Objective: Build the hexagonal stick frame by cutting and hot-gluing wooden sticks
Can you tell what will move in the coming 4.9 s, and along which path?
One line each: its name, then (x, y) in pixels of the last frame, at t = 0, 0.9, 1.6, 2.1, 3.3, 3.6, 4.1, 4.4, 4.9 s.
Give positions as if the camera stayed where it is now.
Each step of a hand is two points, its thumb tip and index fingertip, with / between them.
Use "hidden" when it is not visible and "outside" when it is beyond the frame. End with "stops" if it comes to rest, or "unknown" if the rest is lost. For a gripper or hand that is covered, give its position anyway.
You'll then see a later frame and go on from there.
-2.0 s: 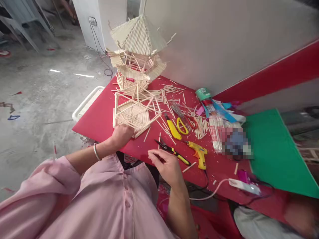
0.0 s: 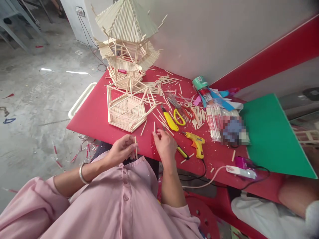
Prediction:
short wooden stick: (136, 147) (128, 127) (125, 121) (125, 121) (132, 126) (128, 126) (123, 128) stops
short wooden stick: (155, 129) (137, 116) (127, 109) (128, 110) (148, 131) (148, 134) stops
left hand: (138, 143)/(135, 145) (131, 131)/(127, 130) (137, 122)/(140, 119) (137, 123)/(139, 120) (138, 129)/(135, 127) (133, 126)/(131, 126) (128, 127)/(125, 123) (126, 127)/(126, 131) (128, 129)/(127, 136)
right hand: (156, 133)/(155, 133) (143, 117)/(144, 123) (134, 105)/(139, 112) (134, 104)/(137, 111) (150, 133)/(151, 137) (148, 134)/(150, 134) (149, 136)/(149, 135) (151, 135)/(149, 134) (161, 111)/(159, 110)

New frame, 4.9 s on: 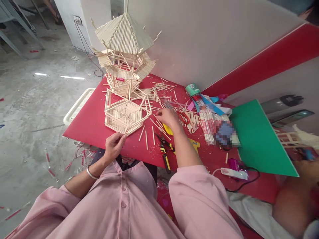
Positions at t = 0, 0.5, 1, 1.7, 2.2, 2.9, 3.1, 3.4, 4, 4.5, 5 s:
short wooden stick: (124, 135) (123, 136) (123, 136) (123, 136) (123, 135) (123, 136) (124, 135) (123, 136) (120, 135) (120, 122) (118, 121)
short wooden stick: (147, 139) (147, 139) (147, 139) (147, 139) (147, 139) (147, 139) (148, 139) (144, 139) (160, 131) (128, 116) (124, 110)
short wooden stick: (142, 133) (142, 133) (142, 133) (143, 131) (153, 136) (149, 138) (147, 137) (145, 139) (151, 133) stops
left hand: (127, 135)/(126, 142) (126, 136)/(125, 142) (125, 136)/(125, 141) (126, 135)/(125, 141) (125, 136)/(124, 142) (127, 136)/(126, 142) (126, 136)/(126, 142) (125, 136)/(125, 142) (123, 135)/(123, 139) (130, 129)/(128, 125) (128, 126)/(127, 118)
right hand: (158, 116)/(156, 115) (156, 118)/(155, 117) (156, 116)/(155, 117) (143, 136)/(142, 133) (152, 135)/(152, 136) (150, 141)/(150, 142) (152, 147)/(150, 146) (152, 146)/(150, 147) (162, 135)/(163, 136) (137, 115)/(139, 122) (132, 112)/(131, 118)

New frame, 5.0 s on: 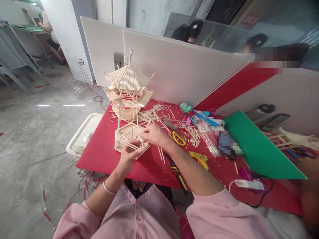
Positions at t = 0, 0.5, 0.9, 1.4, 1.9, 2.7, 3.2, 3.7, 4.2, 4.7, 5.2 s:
short wooden stick: (141, 137) (141, 137) (141, 137) (142, 137) (163, 140) hidden hidden hidden hidden hidden hidden
long wooden stick: hidden hidden hidden hidden hidden hidden hidden hidden (185, 154) (163, 160) (161, 157)
left hand: (143, 150)/(139, 142) (143, 151)/(139, 145) (143, 150)/(139, 144) (142, 151)/(138, 143) (148, 170)/(149, 171) (162, 160)/(162, 165) (162, 159)/(159, 168) (160, 158)/(160, 166) (177, 172)/(178, 163) (159, 167)/(159, 170) (158, 166)/(157, 164)
right hand: (142, 136)/(143, 141) (142, 136)/(142, 141) (141, 136)/(142, 141) (141, 135)/(144, 141) (161, 139)/(162, 144) (151, 119)/(150, 117) (152, 118)/(153, 119) (152, 114)/(152, 115) (196, 150)/(194, 153) (203, 171)/(203, 162) (199, 180)/(193, 170)

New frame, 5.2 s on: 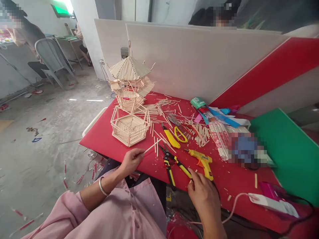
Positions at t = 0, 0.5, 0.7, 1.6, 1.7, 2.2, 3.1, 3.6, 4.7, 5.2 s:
black and yellow shears: (170, 160) (170, 160) (170, 160) (185, 160) (178, 154) (159, 156) (148, 151) (155, 154) (152, 157) (152, 157)
long wooden stick: (151, 147) (153, 148) (151, 147) (148, 149) (145, 163) (137, 156) (129, 137) stops
left hand: (145, 154)/(147, 153) (147, 154)/(147, 154) (147, 153)/(147, 152) (131, 150)/(135, 151) (126, 150)/(136, 153) (129, 146)/(133, 150) (133, 139)/(131, 145) (132, 136)/(132, 138) stops
right hand: (193, 180)/(189, 168) (193, 180)/(188, 168) (169, 173)/(181, 161) (174, 169)/(168, 159) (169, 157)/(164, 154) (146, 167)/(146, 161) (135, 157)/(135, 154) (142, 162)/(143, 154) (142, 164)/(142, 157) (141, 165)/(142, 158)

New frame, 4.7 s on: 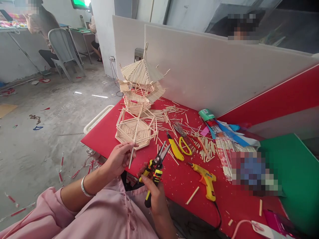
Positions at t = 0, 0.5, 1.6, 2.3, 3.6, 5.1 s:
black and yellow shears: (156, 167) (155, 167) (154, 168) (153, 173) (160, 178) (172, 170)
long wooden stick: (135, 142) (135, 142) (137, 142) (140, 150) (169, 159) hidden
left hand: (136, 142)/(137, 146) (137, 143)/(138, 147) (137, 143)/(140, 146) (142, 149)/(143, 155) (155, 165)/(147, 173) (167, 151)/(171, 145)
right hand: (144, 174)/(144, 166) (143, 175)/(144, 166) (142, 176)/(143, 168) (142, 183)/(143, 174) (159, 194)/(157, 175) (173, 118)/(171, 118)

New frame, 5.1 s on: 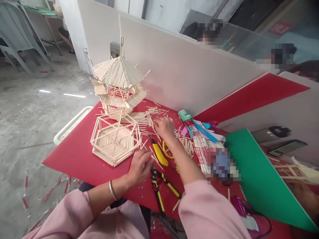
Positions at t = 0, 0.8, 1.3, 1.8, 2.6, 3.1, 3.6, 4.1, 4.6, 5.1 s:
short wooden stick: (154, 125) (146, 133) (123, 144) (120, 142) (117, 143) (117, 144) (116, 145) (116, 145) (106, 159) (120, 185)
left hand: (151, 161)/(155, 155) (156, 185)/(159, 187) (103, 171)/(107, 166) (114, 156)/(111, 159) (115, 152)/(118, 148) (116, 152)/(118, 148) (112, 150)/(114, 147) (109, 152)/(112, 146) (92, 164)/(97, 160) (124, 192)/(127, 179)
right hand: (155, 122)/(153, 123) (144, 125)/(151, 119) (115, 139)/(127, 132) (112, 136)/(120, 136) (108, 140)/(119, 139) (108, 139)/(118, 139) (110, 137)/(116, 138) (110, 137)/(116, 138) (103, 148)/(107, 148) (152, 183)/(155, 172)

